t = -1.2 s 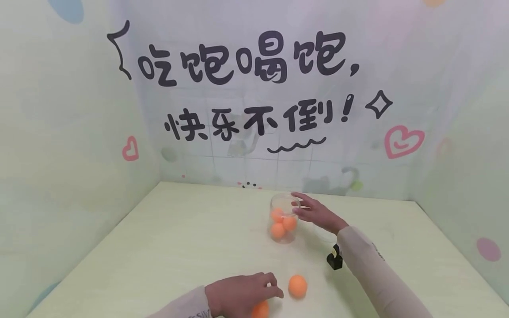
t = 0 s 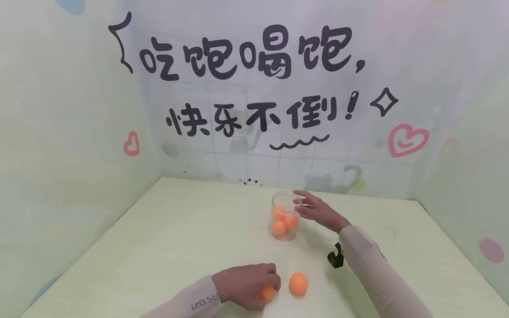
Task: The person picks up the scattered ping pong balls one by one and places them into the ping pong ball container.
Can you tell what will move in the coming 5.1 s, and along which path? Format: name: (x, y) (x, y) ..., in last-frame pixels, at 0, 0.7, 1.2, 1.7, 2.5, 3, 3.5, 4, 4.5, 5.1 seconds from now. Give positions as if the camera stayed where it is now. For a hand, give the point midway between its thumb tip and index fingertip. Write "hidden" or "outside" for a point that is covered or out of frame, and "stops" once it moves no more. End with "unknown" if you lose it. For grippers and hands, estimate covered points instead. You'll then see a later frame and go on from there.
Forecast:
orange ping pong ball: (267, 292) (264, 254) (255, 232) (253, 217) (259, 188) (279, 183) (287, 193) (285, 198) (281, 212) (281, 212)
left hand: (263, 295) (262, 255) (252, 233) (251, 218) (256, 189) (277, 185) (284, 196) (282, 199) stops

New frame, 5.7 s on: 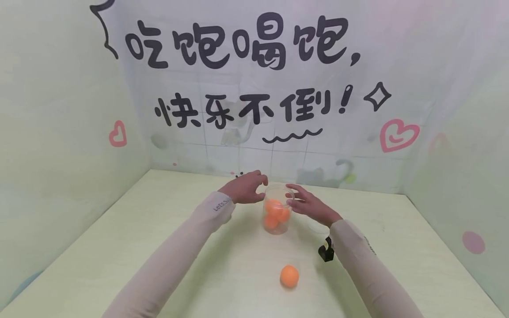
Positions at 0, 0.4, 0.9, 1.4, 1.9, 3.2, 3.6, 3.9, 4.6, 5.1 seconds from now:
orange ping pong ball: (289, 276) (289, 276) (289, 276) (289, 276) (289, 276) (281, 263) (271, 249) (262, 234) (249, 203) (255, 184)
left hand: (259, 191) (248, 200) (249, 215) (273, 241) (291, 267) (274, 262) (266, 248) (259, 234) (244, 205) (249, 185)

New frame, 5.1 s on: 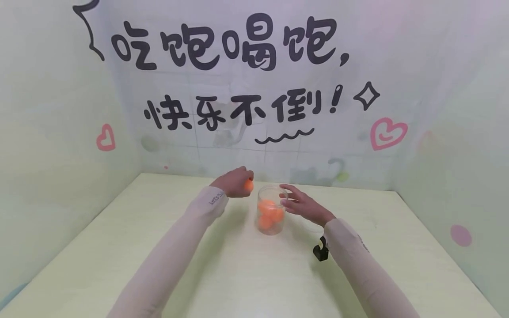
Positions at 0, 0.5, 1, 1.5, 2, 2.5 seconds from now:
orange ping pong ball: (248, 185) (268, 181) (281, 190) (280, 196) (277, 200) (277, 200)
left hand: (242, 187) (262, 184) (275, 194) (275, 196) (272, 194) (257, 191)

